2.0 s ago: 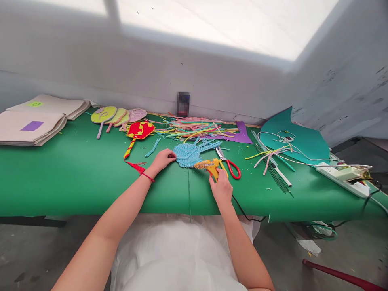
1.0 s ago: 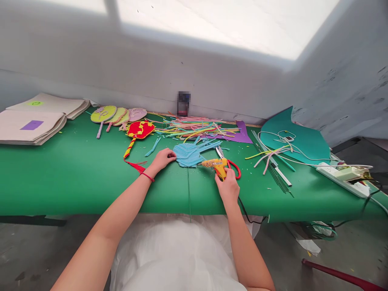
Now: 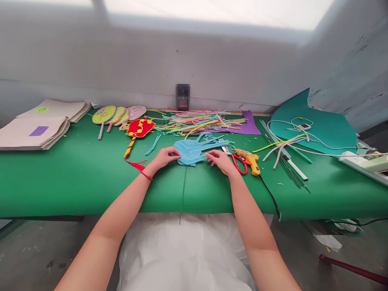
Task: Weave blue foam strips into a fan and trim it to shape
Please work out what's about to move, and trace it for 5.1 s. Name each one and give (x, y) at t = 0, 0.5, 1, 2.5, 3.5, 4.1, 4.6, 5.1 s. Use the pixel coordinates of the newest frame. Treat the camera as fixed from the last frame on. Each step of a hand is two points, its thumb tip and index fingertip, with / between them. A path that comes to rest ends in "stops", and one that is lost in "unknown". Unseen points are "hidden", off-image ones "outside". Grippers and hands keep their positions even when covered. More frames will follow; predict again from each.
left hand: (182, 157)/(180, 157) (177, 157)/(175, 157) (178, 159)/(176, 159) (187, 163)/(187, 164) (187, 163)/(187, 164) (187, 163)/(187, 164) (177, 151)/(180, 150) (179, 157)/(176, 156)
right hand: (206, 154)/(206, 156) (200, 160)/(204, 162) (201, 163)/(204, 164) (202, 163)/(205, 164) (199, 162)/(196, 160) (199, 162)/(198, 164) (198, 162)/(197, 163) (200, 159)/(199, 160)

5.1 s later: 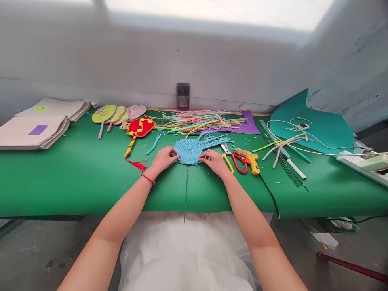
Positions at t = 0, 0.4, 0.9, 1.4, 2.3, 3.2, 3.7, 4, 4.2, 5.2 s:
left hand: (179, 156)/(176, 155) (182, 156)/(183, 155) (190, 163)/(191, 163) (184, 157)/(186, 158) (179, 157)/(178, 157) (175, 152)/(175, 154) (174, 152)/(175, 154) (174, 151)/(175, 153) (173, 151)/(173, 147) (171, 143)/(168, 140)
right hand: (200, 158)/(199, 160) (198, 162)/(197, 162) (198, 162)/(198, 163) (199, 162)/(198, 163) (198, 161)/(197, 163) (229, 145)/(232, 142) (237, 116)/(235, 116) (225, 119)/(222, 119) (234, 133)/(232, 133) (233, 142)/(230, 141)

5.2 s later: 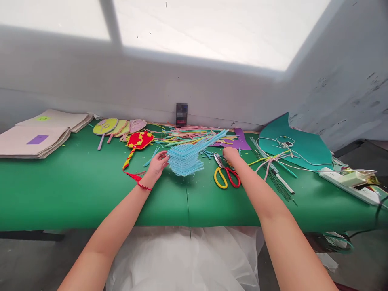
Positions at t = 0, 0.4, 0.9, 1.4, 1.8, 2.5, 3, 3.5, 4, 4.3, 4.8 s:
blue woven fan with wire stem: (184, 158) (184, 169) (184, 169) (189, 169) stops
long light blue strip: (217, 145) (214, 145) (219, 130) (183, 161) (182, 160) (181, 158) (177, 162) (180, 159) (173, 162) (174, 158) (169, 159)
left hand: (170, 156)/(167, 153) (172, 164)/(173, 160) (171, 164)/(172, 161) (182, 163)/(182, 158) (179, 160)/(178, 162) (179, 161)/(179, 154) (173, 157)/(173, 162) (180, 164)/(179, 151) (181, 160)/(185, 160) (178, 156)/(182, 157) (168, 151)/(172, 153)
right hand: (227, 157)/(224, 156) (226, 154)/(225, 153) (236, 124)/(233, 124) (192, 159)/(191, 159) (191, 159)/(191, 159) (191, 160)/(189, 160) (190, 161)/(188, 161) (192, 157)/(193, 157) (183, 166)/(184, 164) (185, 164)/(186, 166) (180, 171)/(182, 172)

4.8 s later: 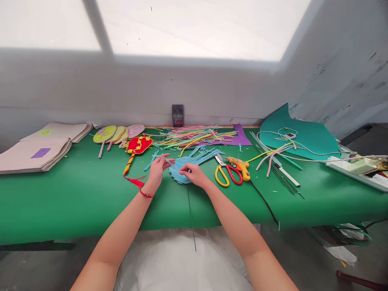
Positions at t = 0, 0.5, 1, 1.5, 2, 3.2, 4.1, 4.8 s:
long light blue strip: (168, 162) (168, 165) (168, 166) (176, 158) (181, 157) (186, 159) (181, 174) (183, 167)
left hand: (165, 154)/(170, 155) (162, 153)/(166, 154) (161, 153)/(166, 153) (164, 155)/(168, 153) (167, 158)/(168, 156) (176, 160)/(180, 166) (184, 174)/(181, 180) (185, 176)/(182, 183)
right hand: (180, 172)/(182, 173) (177, 179)/(181, 179) (177, 177)/(181, 178) (188, 161)/(189, 164) (193, 156)/(194, 160) (197, 155)/(197, 159) (187, 161)/(182, 165) (180, 170)/(178, 170)

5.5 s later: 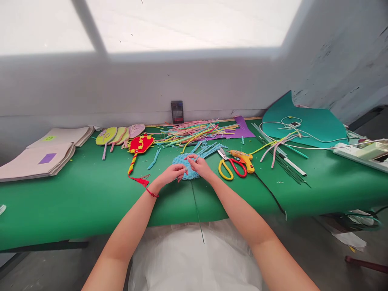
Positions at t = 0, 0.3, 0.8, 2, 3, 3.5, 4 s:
right hand: (187, 159)/(185, 161) (195, 152)/(191, 154) (188, 160)/(181, 164) (193, 155)/(184, 156) (208, 145)/(200, 149) (208, 145)/(200, 150) (187, 158)/(182, 160)

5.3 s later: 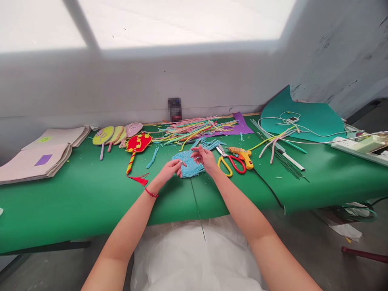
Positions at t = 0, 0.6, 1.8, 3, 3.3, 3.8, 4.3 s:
right hand: (199, 145)/(191, 150) (186, 158)/(181, 160) (196, 149)/(194, 154) (204, 144)/(203, 149) stops

